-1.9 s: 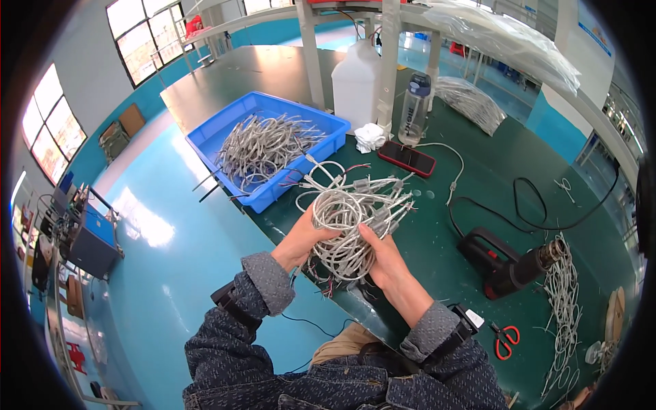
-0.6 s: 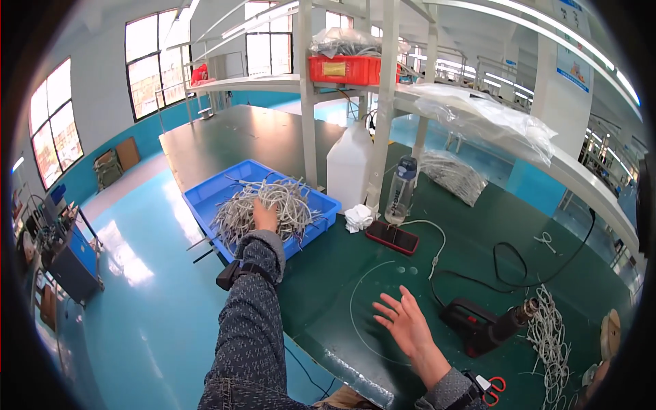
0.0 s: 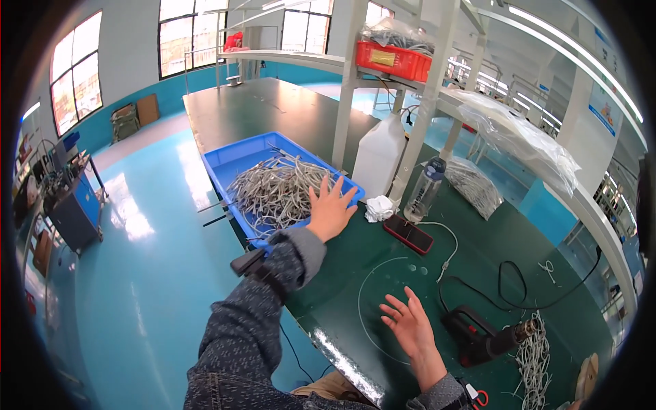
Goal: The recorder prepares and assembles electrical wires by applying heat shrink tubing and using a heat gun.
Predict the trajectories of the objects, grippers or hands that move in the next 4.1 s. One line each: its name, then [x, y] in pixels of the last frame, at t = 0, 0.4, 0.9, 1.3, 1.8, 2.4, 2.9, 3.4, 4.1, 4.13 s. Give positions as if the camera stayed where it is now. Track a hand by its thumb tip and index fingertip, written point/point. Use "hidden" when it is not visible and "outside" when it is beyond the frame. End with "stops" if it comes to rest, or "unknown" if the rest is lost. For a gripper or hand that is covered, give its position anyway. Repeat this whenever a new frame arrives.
coiled grey cable with connector: hidden hidden hidden hidden hidden [556, 358] outside [441, 402] [424, 401] [423, 402]
left hand: [347, 207]/[343, 185] [317, 198]/[320, 192] [319, 210]/[328, 198] [378, 336]/[394, 324] [379, 361]/[391, 353] [374, 361]/[386, 354] [405, 387]/[420, 384] [444, 357]/[449, 362] [441, 378]/[438, 386] [441, 379]/[437, 387]
right hand: [413, 299]/[406, 287] [433, 307]/[427, 294] [432, 326]/[428, 308] [425, 390]/[420, 373] [509, 375]/[518, 367] [563, 351]/[559, 352] [516, 407]/[508, 407] outside/[454, 404] [485, 396]/[487, 385] [481, 398]/[483, 387]

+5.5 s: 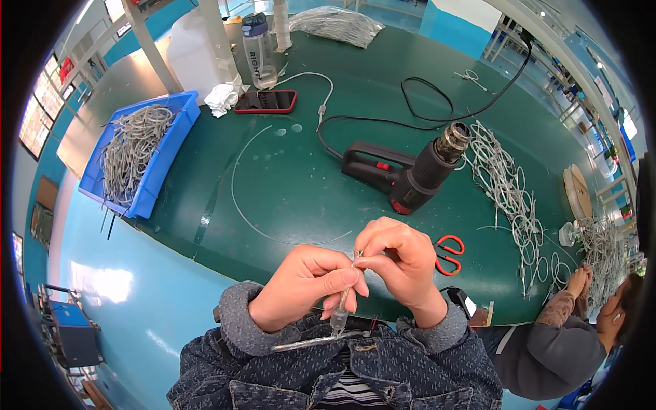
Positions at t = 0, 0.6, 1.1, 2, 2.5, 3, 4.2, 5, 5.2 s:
coiled grey cable with connector: [337, 320] [341, 310] [337, 317] [359, 326] [361, 358] [352, 359] [351, 362] [344, 352] [351, 349]
left hand: [354, 276]/[361, 292] [358, 270]/[365, 279] [354, 280]/[360, 294] [349, 284]/[343, 272] [353, 322]/[351, 314] [357, 322]/[351, 319] [348, 333]/[355, 325] [335, 325]/[338, 321] [327, 321]/[329, 318]
right hand: [355, 257]/[367, 253] [366, 253]/[363, 247] [361, 252]/[366, 256] [367, 281]/[360, 287] [363, 322]/[359, 324] [362, 322]/[356, 327] [364, 332]/[356, 334] [348, 322]/[345, 325] [343, 320]/[341, 323]

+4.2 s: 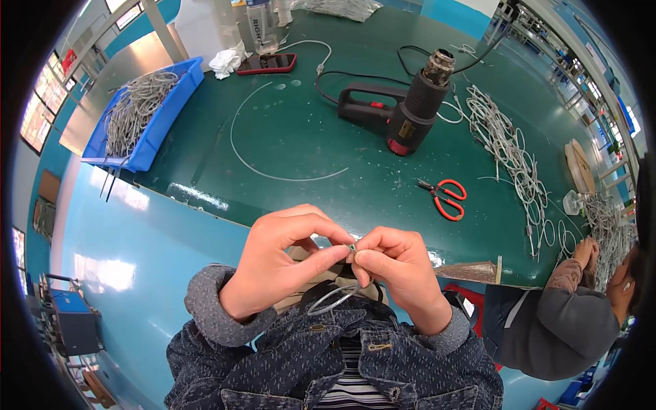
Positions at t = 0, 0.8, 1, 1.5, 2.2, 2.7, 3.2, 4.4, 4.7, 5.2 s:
coiled grey cable with connector: [343, 292] [337, 284] [346, 284] [355, 292] [349, 291] [348, 289] [357, 270] [363, 275] [333, 257] [341, 253]
left hand: [340, 251]/[348, 241] [325, 246]/[329, 240] [317, 246]/[319, 240] [308, 255]/[313, 250] [322, 264]/[322, 259] [325, 247]/[324, 251] [331, 222]/[335, 219] [323, 230]/[325, 226] [317, 246]/[316, 248] [328, 241]/[329, 240]
right hand: [358, 253]/[350, 259] [341, 248]/[338, 253] [336, 248]/[334, 254] [323, 258]/[326, 263] [331, 263]/[334, 268] [331, 248]/[335, 253] [348, 227]/[348, 227] [344, 239]/[341, 239] [334, 252]/[335, 244] [345, 247]/[344, 242]

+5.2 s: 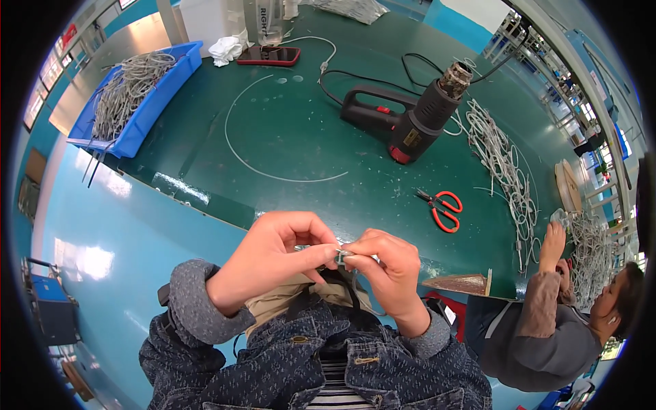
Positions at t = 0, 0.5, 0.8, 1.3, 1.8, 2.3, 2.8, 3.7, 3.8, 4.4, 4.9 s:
coiled grey cable with connector: [344, 262] [358, 291] [351, 289] [353, 289] [351, 288] [350, 289] [350, 281] [344, 276] [345, 276] [339, 286] [332, 232]
left hand: [332, 249]/[332, 249] [341, 249]/[344, 237] [338, 239]/[343, 231] [329, 229]/[331, 220] [330, 234]/[327, 225] [325, 237]/[329, 230] [327, 238]/[330, 225] [319, 219]/[326, 206] [324, 221]/[328, 200] [331, 227]/[336, 216] [330, 236]/[331, 235]
right hand: [348, 256]/[348, 252] [356, 249]/[350, 251] [358, 240]/[345, 254] [356, 232]/[340, 250] [351, 236]/[337, 251] [348, 237]/[336, 252] [343, 243]/[341, 248] [346, 235]/[333, 253] [349, 233]/[335, 254] [341, 234]/[327, 253] [362, 235]/[370, 219]

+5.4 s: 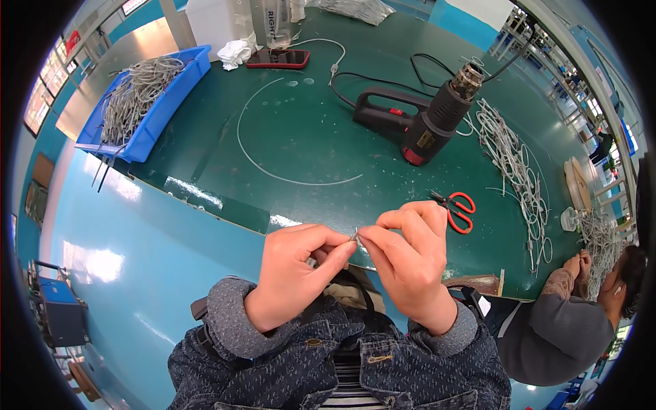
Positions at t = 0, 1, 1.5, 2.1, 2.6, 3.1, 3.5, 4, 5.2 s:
coiled grey cable with connector: [354, 239] [348, 243] [348, 258] [350, 253] [353, 250] [343, 237] [326, 271] [352, 286] [345, 289]
left hand: [347, 246]/[346, 246] [339, 252]/[334, 251] [338, 257]/[340, 262] [340, 259]/[342, 250] [338, 259]/[342, 247] [331, 244]/[331, 235] [332, 248]/[324, 236] [321, 249]/[311, 232] [318, 238]/[310, 232]
right hand: [368, 239]/[370, 229] [365, 248]/[365, 244] [381, 238]/[379, 233] [363, 258]/[359, 245] [366, 255]/[366, 243] [332, 257]/[323, 255] [333, 254]/[322, 258] [338, 251]/[323, 259] [338, 251]/[322, 266]

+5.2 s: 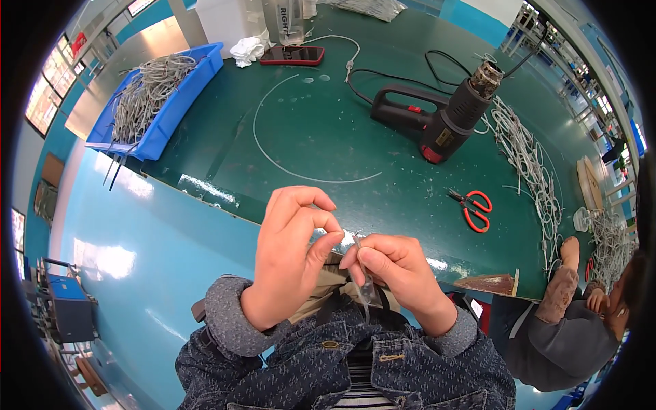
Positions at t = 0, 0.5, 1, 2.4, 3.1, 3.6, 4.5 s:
coiled grey cable with connector: [366, 289] [364, 292] [368, 291] [349, 262] [362, 296] [369, 301] [367, 298]
left hand: [339, 237]/[332, 232] [341, 241]/[335, 231] [351, 241]/[341, 239] [325, 245]/[328, 238] [333, 250]/[335, 241] [339, 252]/[341, 241] [333, 252]/[335, 253]
right hand: [359, 250]/[343, 266] [365, 245]/[346, 268] [361, 248]/[346, 259] [349, 261]/[349, 262] [358, 252]/[347, 260] stops

